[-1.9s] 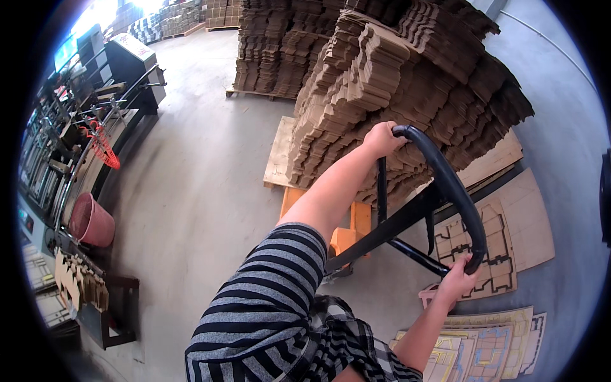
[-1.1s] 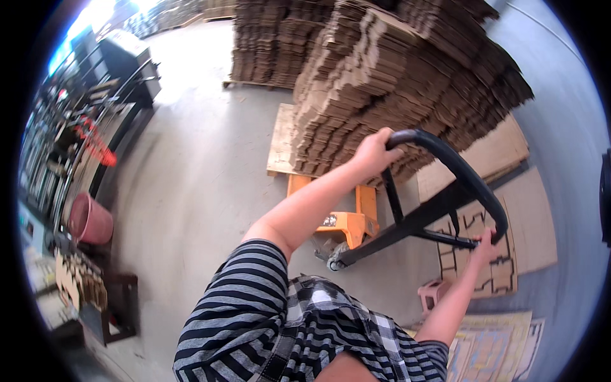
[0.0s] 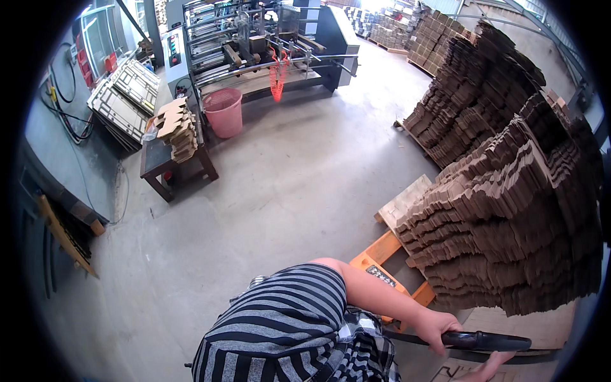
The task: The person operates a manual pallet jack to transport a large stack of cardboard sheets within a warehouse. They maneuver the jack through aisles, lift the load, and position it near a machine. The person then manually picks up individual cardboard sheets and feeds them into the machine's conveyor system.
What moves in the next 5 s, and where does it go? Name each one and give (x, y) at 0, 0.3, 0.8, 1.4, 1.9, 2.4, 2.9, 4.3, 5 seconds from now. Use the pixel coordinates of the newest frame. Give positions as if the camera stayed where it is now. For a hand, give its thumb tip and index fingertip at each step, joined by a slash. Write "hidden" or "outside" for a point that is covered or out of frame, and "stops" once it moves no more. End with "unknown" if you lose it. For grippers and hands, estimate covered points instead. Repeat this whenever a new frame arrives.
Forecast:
orange pallet jack with black handle: (384, 279) (382, 278) (383, 276) (406, 276) (425, 287) (456, 329) (459, 340) (272, 199) (272, 199)
tall cardboard stack on a wooden pallet: (496, 220) (496, 219) (499, 217) (504, 221) (493, 240) (497, 214) stops
left hand: (440, 355)/(445, 343) (447, 345)/(454, 337) (452, 339)/(461, 331) (465, 324)/(466, 316) (459, 330)/(466, 319) (462, 333)/(464, 320) (462, 328)/(472, 315) (266, 188)/(266, 180) (190, 151)/(191, 158)
right hand: (505, 343)/(504, 343) (504, 349)/(504, 349) (510, 356)/(510, 354) (511, 364)/(509, 362) (515, 367)/(514, 366) (516, 370)/(518, 369) (511, 378)/(507, 380) (347, 219)/(350, 223) (256, 108)/(257, 107)

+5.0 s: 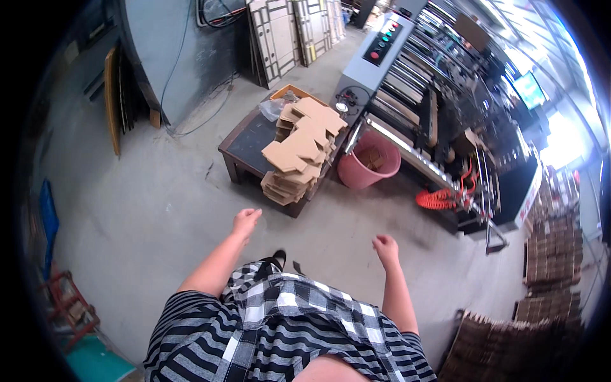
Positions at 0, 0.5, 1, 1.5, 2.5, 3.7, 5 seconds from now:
bundle of die-cut cardboard sheets: (305, 137) (301, 135) (303, 141) (304, 140) (314, 131) (313, 137) (346, 105)
left hand: (260, 211)/(256, 211) (275, 172)/(261, 177) (284, 184)/(270, 192) (284, 176)/(273, 185) (301, 185)/(270, 174) (321, 148)/(297, 140) (338, 118)/(342, 86)
right hand: (375, 240)/(379, 237) (343, 125)/(347, 123) (316, 118)/(319, 123) (312, 117)/(312, 121) (344, 121)/(322, 108) (336, 120)/(323, 112) (339, 121)/(338, 106)

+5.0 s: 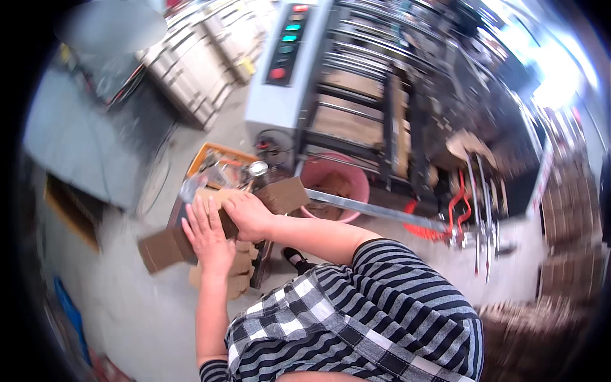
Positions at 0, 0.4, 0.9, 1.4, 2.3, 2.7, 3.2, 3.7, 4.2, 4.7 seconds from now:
bundle of die-cut cardboard sheets: (227, 222) (465, 166) (513, 131) (485, 131) (472, 139) (466, 139) (475, 141) stops
left hand: (230, 235)/(209, 198) (334, 242)/(343, 213) (400, 214)/(408, 178) (394, 217)/(402, 180) (393, 213)/(401, 184) (392, 214)/(399, 189) (393, 217)/(399, 193) (390, 222)/(396, 198) (385, 227)/(389, 205) (394, 224)/(399, 204)
right hand: (238, 231)/(230, 208) (472, 192)/(468, 177) (522, 142)/(517, 140) (489, 136)/(485, 136) (481, 148)/(476, 161) (466, 150)/(465, 154) (462, 164)/(460, 169) (443, 163)/(443, 169) (485, 177)/(483, 179) (485, 176)/(484, 177)

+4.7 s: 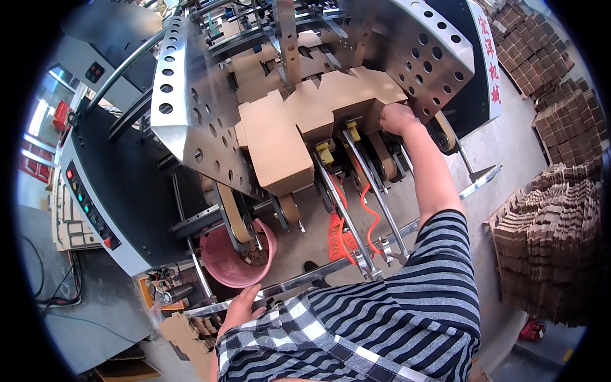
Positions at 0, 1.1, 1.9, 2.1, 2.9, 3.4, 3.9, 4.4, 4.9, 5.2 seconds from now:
bundle of die-cut cardboard sheets: (189, 342) (189, 342) (189, 342) (189, 342) (189, 342) (200, 351) (199, 353) (195, 355) (190, 364) (190, 362)
left hand: (265, 311)/(259, 286) (268, 307)/(268, 287) (266, 330)/(273, 318) (241, 324)/(238, 312) (221, 377)/(217, 381) (224, 369)/(230, 368) (221, 370)/(226, 369) (219, 371)/(222, 372) outside (228, 381)/outside
right hand: (386, 125)/(386, 126) (314, 142)/(314, 137) (311, 360)/(313, 355) (322, 364)/(324, 360) (219, 343)/(218, 335) (182, 309)/(184, 295) (184, 317)/(189, 306) (181, 316)/(182, 307) (175, 315)/(174, 306) (181, 310)/(168, 307)

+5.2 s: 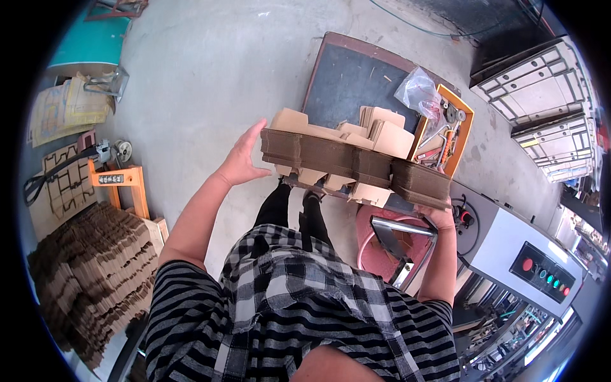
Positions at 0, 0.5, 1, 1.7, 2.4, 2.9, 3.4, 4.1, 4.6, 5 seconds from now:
bundle of die-cut cardboard sheets: (353, 164) (351, 166) (353, 167) (358, 168) (352, 168) (351, 171) (359, 190) outside outside outside
left hand: (270, 169)/(265, 119) (283, 166)/(267, 120) (288, 175)/(294, 124) (349, 179)/(351, 140) (344, 163)/(350, 146) (347, 161)/(352, 148) (341, 186)/(385, 162) (318, 367)/(373, 368) (359, 376)/(386, 373) (362, 366)/(389, 363)
right hand: (416, 202)/(433, 171) (402, 209)/(427, 165) (415, 186)/(422, 168) (408, 185)/(425, 162) (409, 193)/(418, 175) (360, 182)/(370, 147) (350, 188)/(373, 170) outside outside outside

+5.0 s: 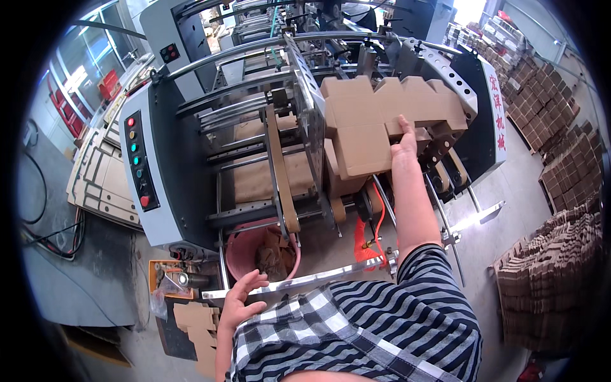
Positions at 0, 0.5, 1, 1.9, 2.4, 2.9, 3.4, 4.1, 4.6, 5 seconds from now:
bundle of die-cut cardboard sheets: (387, 117) (372, 122) (370, 125) (375, 123) (375, 123) (375, 123) hidden hidden hidden hidden
left hand: (265, 308)/(257, 272) (273, 295)/(266, 261) (279, 293)/(277, 262) (285, 296)/(284, 269) (312, 291)/(320, 269) (338, 331)/(350, 326) outside outside unknown
right hand: (399, 115)/(398, 115) (374, 122)/(368, 132) (370, 128)/(372, 142) (418, 151)/(419, 151) (453, 223)/(455, 216) outside outside outside outside unknown

